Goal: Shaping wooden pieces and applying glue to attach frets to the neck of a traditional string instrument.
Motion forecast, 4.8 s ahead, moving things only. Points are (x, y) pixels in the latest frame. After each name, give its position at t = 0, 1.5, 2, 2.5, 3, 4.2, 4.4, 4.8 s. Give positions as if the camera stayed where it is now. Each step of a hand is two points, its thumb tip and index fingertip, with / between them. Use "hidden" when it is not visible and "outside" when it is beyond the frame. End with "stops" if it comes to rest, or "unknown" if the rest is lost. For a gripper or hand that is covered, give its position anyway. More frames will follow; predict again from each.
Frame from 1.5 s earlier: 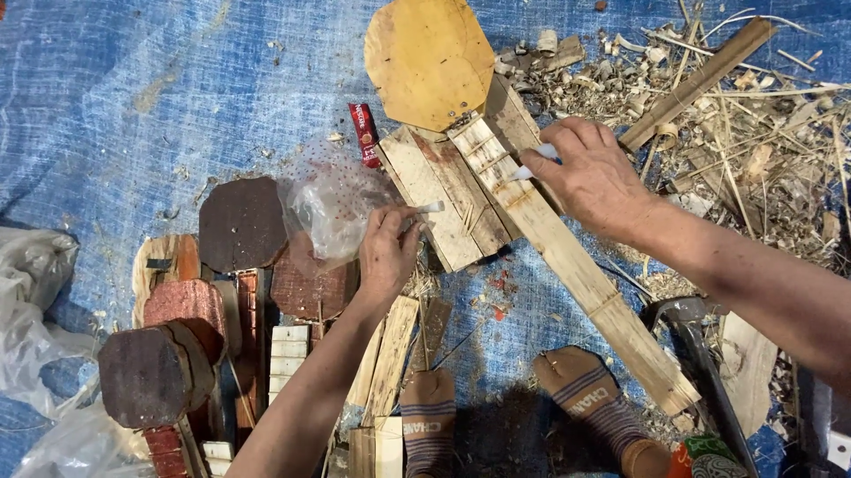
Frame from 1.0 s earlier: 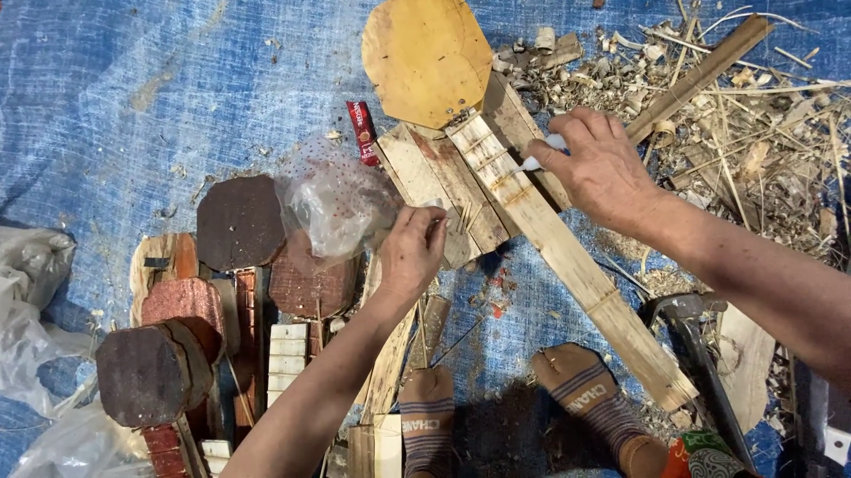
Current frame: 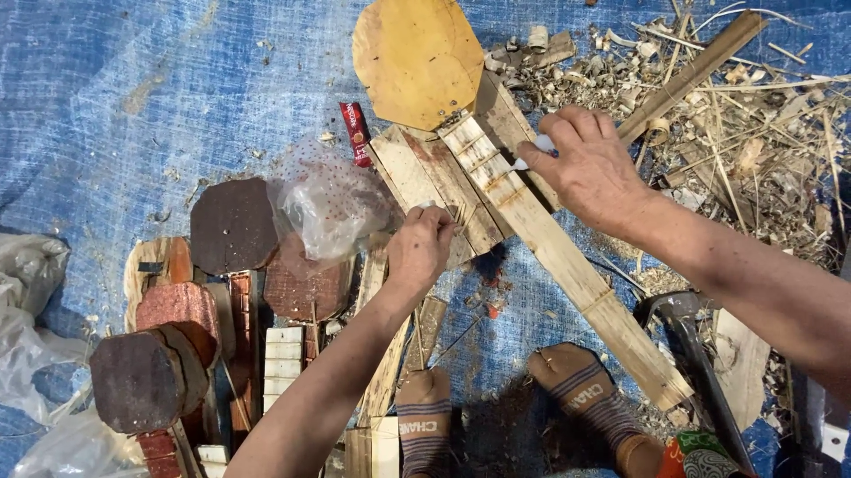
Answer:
small white glue bottle: (536, 150) (514, 330) stops
thin bamboo fret stick: (455, 216) (435, 220) (466, 216) (493, 195) (494, 182) stops
left hand: (453, 228)/(446, 222) (423, 235)/(418, 214) (454, 227)/(448, 214) (479, 205)/(470, 195) (471, 206)/(469, 200) (491, 184)/(474, 191) stops
right hand: (544, 154)/(528, 149) (510, 346)/(508, 302) (516, 245)/(510, 239) (515, 184)/(512, 179) (521, 171)/(519, 167) (514, 166)/(515, 162) (513, 168)/(515, 166) (507, 171)/(512, 168)

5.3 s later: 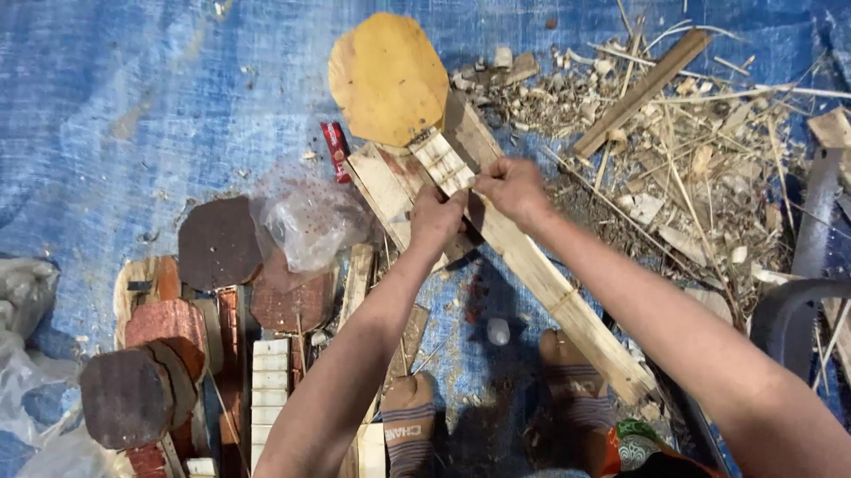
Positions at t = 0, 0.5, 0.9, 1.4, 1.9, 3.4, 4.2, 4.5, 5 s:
small white glue bottle: (497, 331) (497, 331) (497, 331) (497, 331) (490, 344) (510, 202) (499, 197) (505, 192) (516, 185)
left hand: (466, 195)/(453, 203) (464, 194)/(451, 202) (416, 207)/(421, 212) (420, 249)/(420, 243) (432, 247)/(430, 241) (420, 256)/(420, 245) (429, 262)/(430, 252) (423, 264)/(426, 255) (421, 267)/(425, 258)
right hand: (473, 183)/(479, 180) (484, 180)/(483, 174) (508, 268)/(502, 266) (506, 356)/(492, 311) (488, 363)/(481, 327) (522, 209)/(505, 187) (514, 199)/(495, 186) (522, 192)/(502, 180) (534, 181)/(514, 173)

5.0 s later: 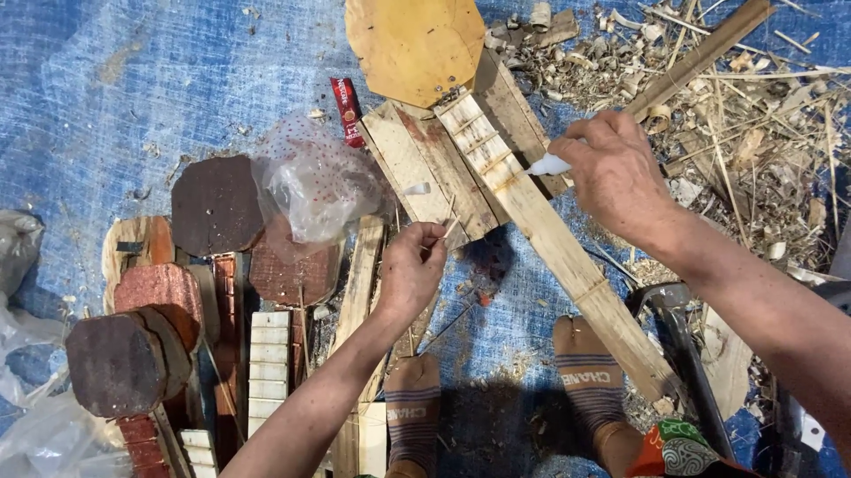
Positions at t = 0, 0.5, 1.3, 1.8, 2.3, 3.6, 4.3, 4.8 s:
small white glue bottle: (553, 165) (559, 195) (520, 328) stops
thin bamboo fret stick: (451, 228) (448, 224) (459, 225) (498, 222) (506, 200) (510, 175) stops
left hand: (441, 248)/(444, 238) (439, 242)/(443, 234) (448, 241)/(447, 230) (486, 236)/(473, 230) (493, 215)/(482, 207) (496, 179)/(475, 185) (507, 175)/(479, 181) (501, 181)/(478, 183)
right hand: (573, 161)/(552, 150) (566, 220)/(555, 190) (533, 343)/(511, 300) (531, 213)/(525, 205) (527, 191)/(526, 187) (526, 166)/(525, 165) stops

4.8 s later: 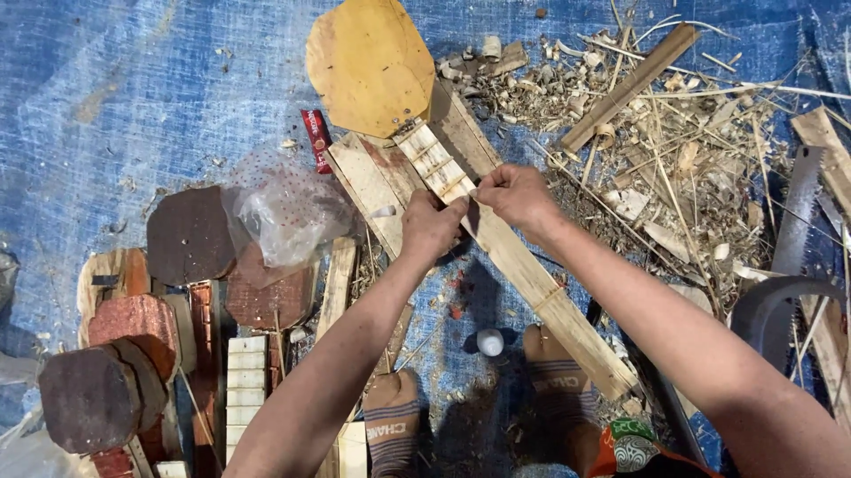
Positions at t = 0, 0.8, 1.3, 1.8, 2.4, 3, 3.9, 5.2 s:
small white glue bottle: (491, 343) (491, 343) (491, 343) (491, 343) (491, 343) (490, 353) (477, 335) (491, 305)
small translucent bottle cap: (383, 211) (383, 211) (383, 211) (383, 211) (383, 211) (383, 211) (383, 211) (427, 277)
thin bamboo fret stick: (471, 197) (470, 199) (464, 206) stops
thin bamboo sliver: (408, 233) (408, 233) (408, 233) (408, 233) (408, 233) (399, 243) (416, 283) (408, 276)
left hand: (461, 203)/(442, 206) (468, 204)/(445, 209) (432, 221)/(428, 225) (401, 274)/(405, 276) (399, 263)/(404, 258) (401, 245)/(400, 239) (413, 297)/(416, 273) (423, 278)/(425, 262)
right hand: (483, 193)/(481, 191) (479, 199)/(481, 194) (478, 200)/(481, 192) (482, 203)/(484, 197) (508, 348)/(487, 319) (498, 375)/(483, 331) (469, 350)/(470, 322) (490, 325)/(485, 289)

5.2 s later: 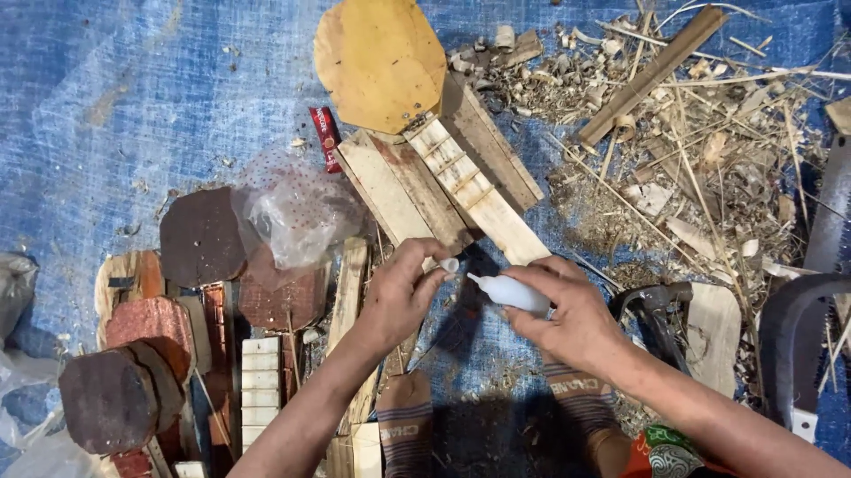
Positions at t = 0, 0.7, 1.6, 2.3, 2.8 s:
small white glue bottle: (513, 293) (515, 297) (514, 313) (509, 322) (508, 315)
small translucent bottle cap: (447, 266) (469, 284) (472, 304) (472, 303) (481, 305)
thin bamboo sliver: (431, 266) hidden (459, 291) hidden hidden
left hand: (443, 267)/(445, 250) (466, 290)/(471, 279) (473, 306)/(472, 298) (478, 323)/(488, 284) (485, 328)/(492, 291)
right hand: (512, 313)/(507, 278) (522, 314)/(510, 285) (523, 331)/(511, 291) (509, 352)/(497, 305) (509, 342)/(500, 298)

